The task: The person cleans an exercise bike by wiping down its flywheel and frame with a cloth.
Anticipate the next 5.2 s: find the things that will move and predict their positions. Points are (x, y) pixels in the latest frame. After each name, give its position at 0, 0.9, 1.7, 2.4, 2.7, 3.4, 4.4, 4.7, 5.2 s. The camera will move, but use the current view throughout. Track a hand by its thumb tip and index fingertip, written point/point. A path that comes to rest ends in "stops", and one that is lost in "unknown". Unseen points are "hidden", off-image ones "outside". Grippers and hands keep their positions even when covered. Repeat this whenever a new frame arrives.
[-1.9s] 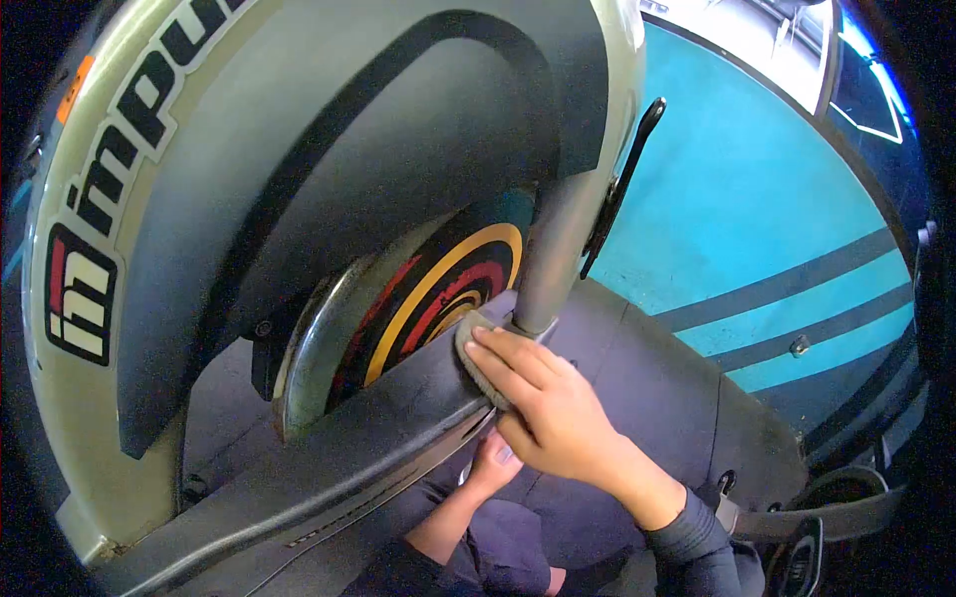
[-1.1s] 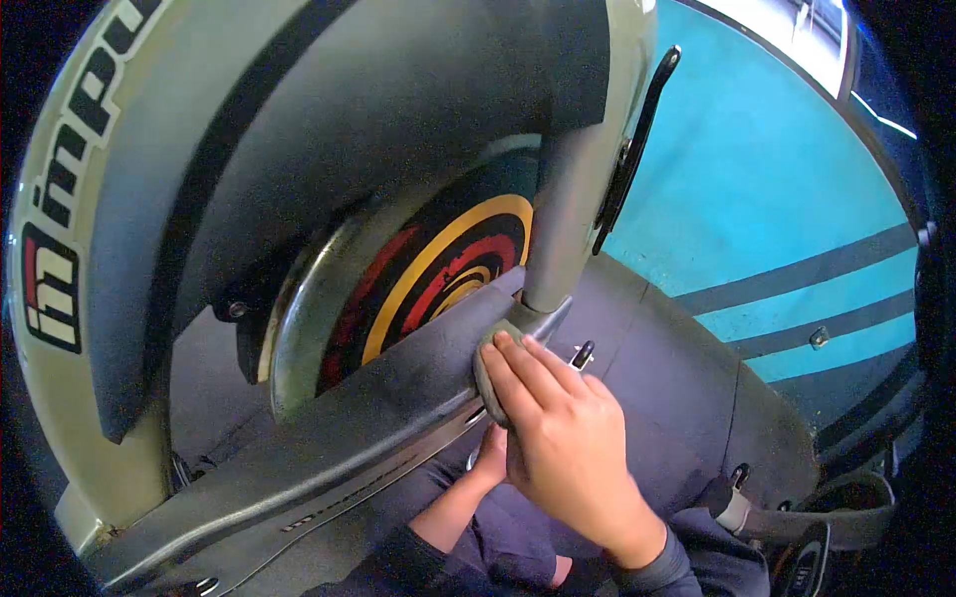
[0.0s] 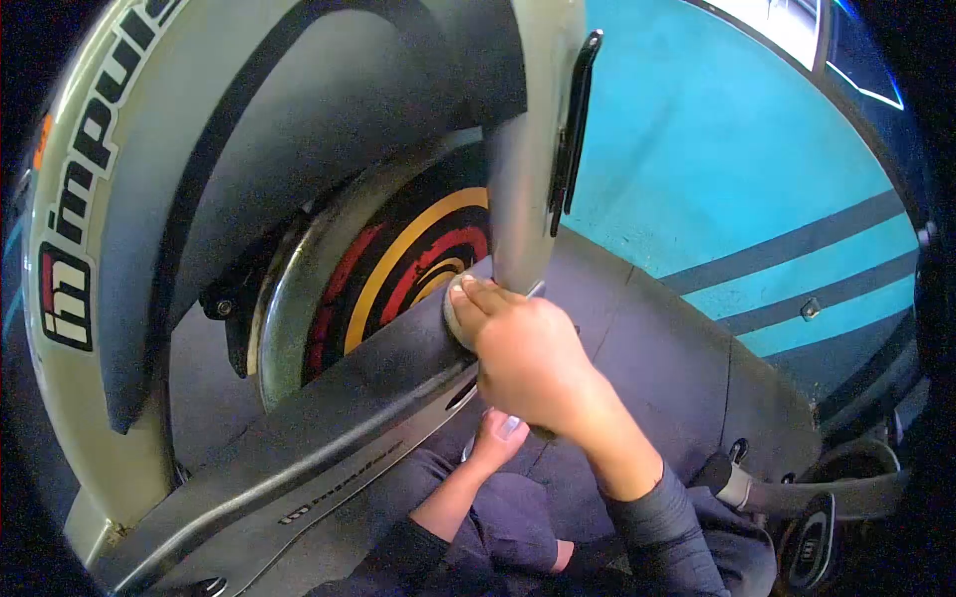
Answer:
grey cleaning cloth: (459, 312) (473, 317) (488, 325) (449, 326) (317, 447) (376, 384) (285, 468) (418, 348) (341, 432)
clear spray bottle with white nozzle: (490, 436) (471, 447) (471, 447) (472, 446) (503, 423) (519, 407) (501, 422) (475, 445) (510, 417)
right hand: (490, 350)/(458, 287) (500, 365)/(470, 297) (514, 360)/(495, 302) (475, 351)/(452, 296) (318, 528)/(272, 462) (406, 449)/(361, 391) (290, 528)/(225, 498) (471, 385)/(411, 332) (326, 499)/(281, 449)

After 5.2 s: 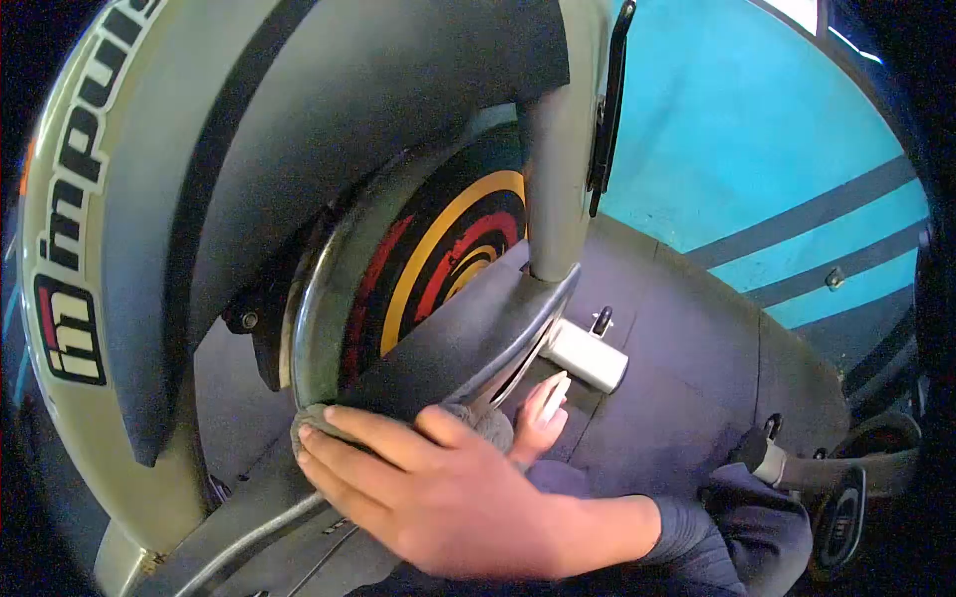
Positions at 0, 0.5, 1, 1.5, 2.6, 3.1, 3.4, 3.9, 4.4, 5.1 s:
grey cleaning cloth: (381, 433) (489, 301) (413, 426) (494, 365) (448, 406) (517, 391) (493, 413) (480, 425) (486, 417) (486, 413)
clear spray bottle with white nozzle: (548, 403) (530, 424) (548, 409) (563, 398) (548, 403) (567, 387) (559, 396) (553, 402) stops
left hand: (562, 409)/(562, 374) (567, 412)/(565, 395) (565, 412)/(568, 376) (561, 415)/(563, 383) (563, 408)/(569, 378) (560, 404)/(561, 369) (554, 414)/(552, 365) (558, 416)/(556, 382) (570, 415)/(564, 379) (558, 416)/(551, 381)
right hand: (368, 505)/(317, 457) (534, 343)/(480, 289) (432, 482)/(389, 434) (492, 429)/(470, 360) (465, 456)/(440, 406) (516, 424)/(535, 344) (495, 444)/(506, 378) (482, 458)/(506, 386) (482, 446)/(524, 371) (483, 446)/(515, 376)

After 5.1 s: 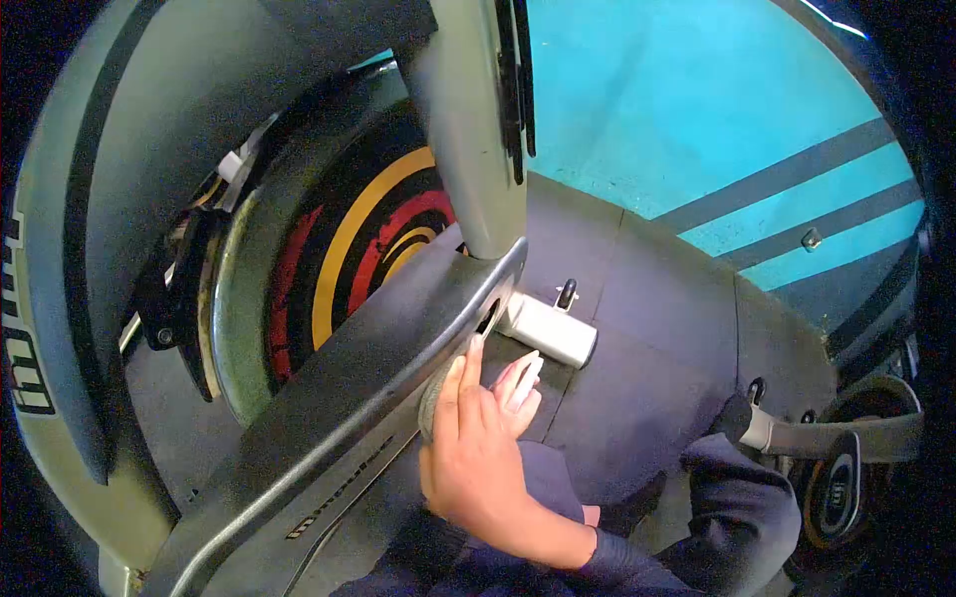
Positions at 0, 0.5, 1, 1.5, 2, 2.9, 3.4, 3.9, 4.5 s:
grey cleaning cloth: (433, 403) (470, 349) (505, 302) (468, 375) (479, 354) (395, 350) (434, 280) (434, 302) (436, 336)
clear spray bottle with white nozzle: (520, 385) (532, 366) (532, 372) (531, 378) (533, 369) (475, 428) (499, 401) (490, 426) (452, 491)
left hand: (523, 397)/(512, 361) (531, 388)/(522, 354) (536, 380)/(527, 349) (527, 398)/(521, 364) (530, 393)/(525, 362) (542, 387)/(532, 354) (533, 381)/(526, 358) (526, 403)/(522, 376) (485, 486)/(466, 435)
right hand: (436, 437)/(459, 361) (467, 387)/(501, 307) (505, 333)/(529, 274) (483, 391)/(498, 338) (479, 382)/(504, 326) (446, 393)/(401, 339) (480, 311)/(437, 273) (467, 344)/(436, 293) (449, 402)/(423, 326)

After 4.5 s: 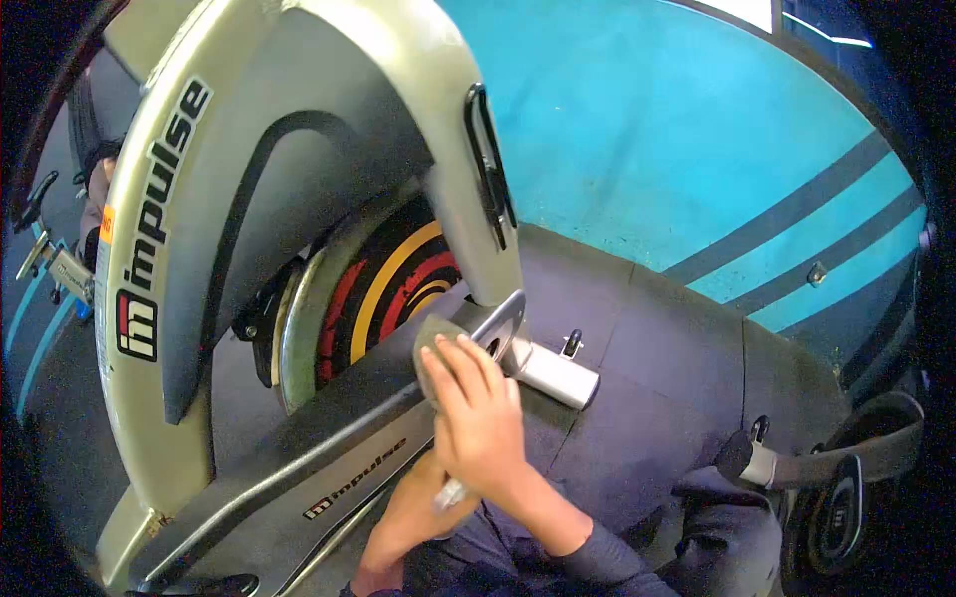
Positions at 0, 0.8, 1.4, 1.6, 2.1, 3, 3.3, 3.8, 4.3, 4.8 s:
grey cleaning cloth: (441, 355) (436, 360) (436, 359) (436, 359) (437, 358) (438, 358) (436, 357) (438, 361) (402, 376) (415, 371)
left hand: (477, 489)/(464, 444) outside outside outside (475, 576)/outside outside outside/(623, 568) outside/(643, 589) outside/(604, 577) (481, 552)/(425, 462)

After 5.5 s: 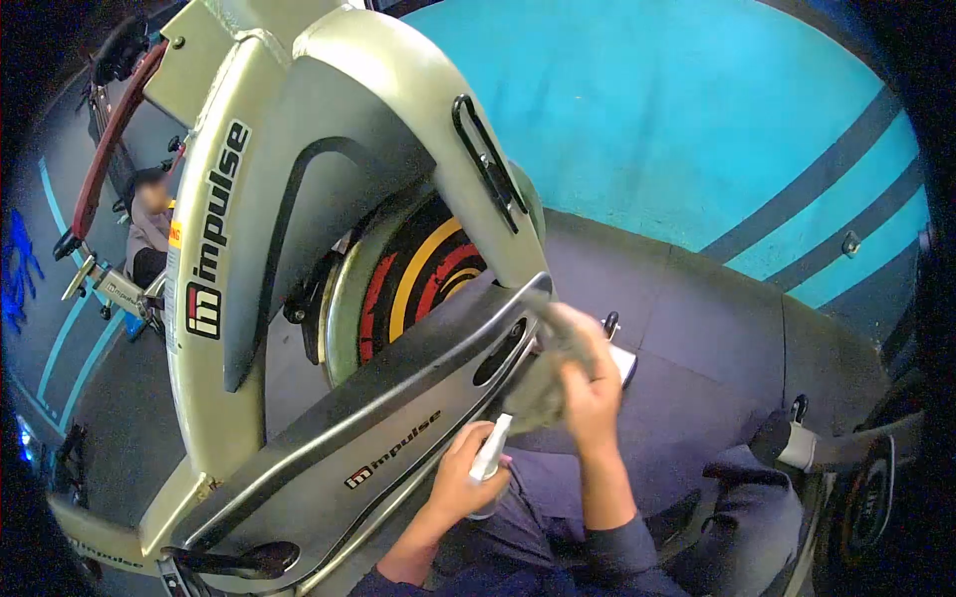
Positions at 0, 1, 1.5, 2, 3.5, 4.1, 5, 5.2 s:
grey cleaning cloth: (550, 373) (424, 303) (435, 252) (438, 283) (449, 288) (452, 303) (433, 297) (433, 292)
clear spray bottle with white nozzle: (484, 469) (478, 455) (474, 448) (480, 448) (478, 449) (471, 450) (477, 461) (479, 459)
left hand: (509, 467)/(497, 436) (520, 461)/(533, 436) (491, 461)/(501, 441) (492, 463)/(501, 443) (492, 464)/(501, 446) (492, 466)/(501, 450) stops
right hand: (562, 361)/(558, 311) (405, 350)/(382, 299) (428, 290)/(438, 230) (420, 312)/(421, 254) (421, 296)/(440, 248) (416, 336)/(415, 277) (405, 328)/(402, 267) (409, 318)/(409, 259)

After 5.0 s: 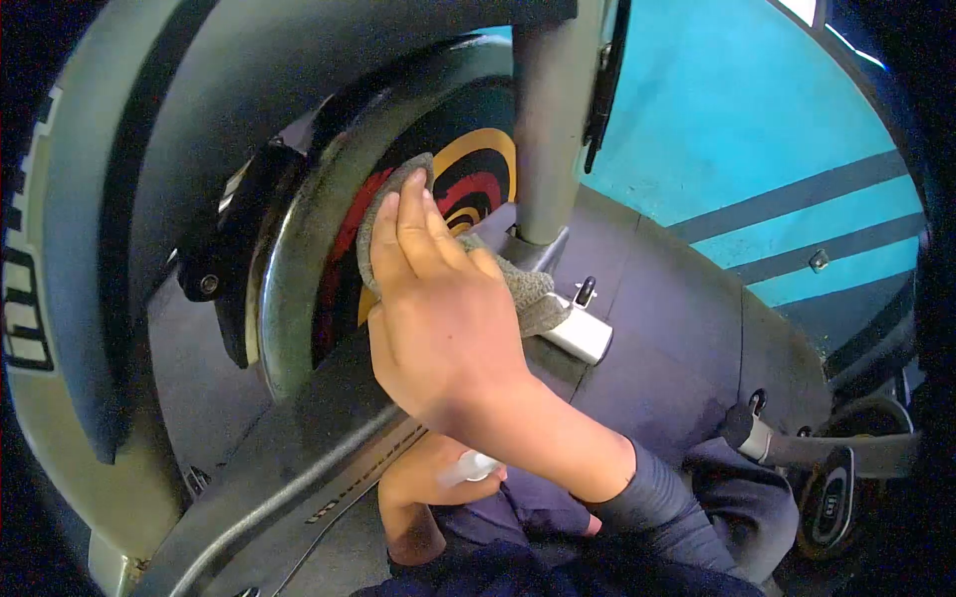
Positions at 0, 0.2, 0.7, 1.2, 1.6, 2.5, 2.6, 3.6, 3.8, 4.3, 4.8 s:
grey cleaning cloth: (448, 251) (445, 241) (460, 256) (472, 203) (466, 255) (475, 220) (482, 202) (483, 229) (467, 262) (481, 260) (478, 236)
right hand: (393, 297)/(401, 195) (398, 281)/(412, 182) (398, 303)/(408, 205) (436, 233)/(453, 157) (415, 300)/(410, 206) (406, 254)/(446, 163) (428, 230)/(469, 142) (441, 276)/(438, 191) (424, 317)/(402, 226) (436, 306)/(417, 227) (449, 270)/(443, 192)

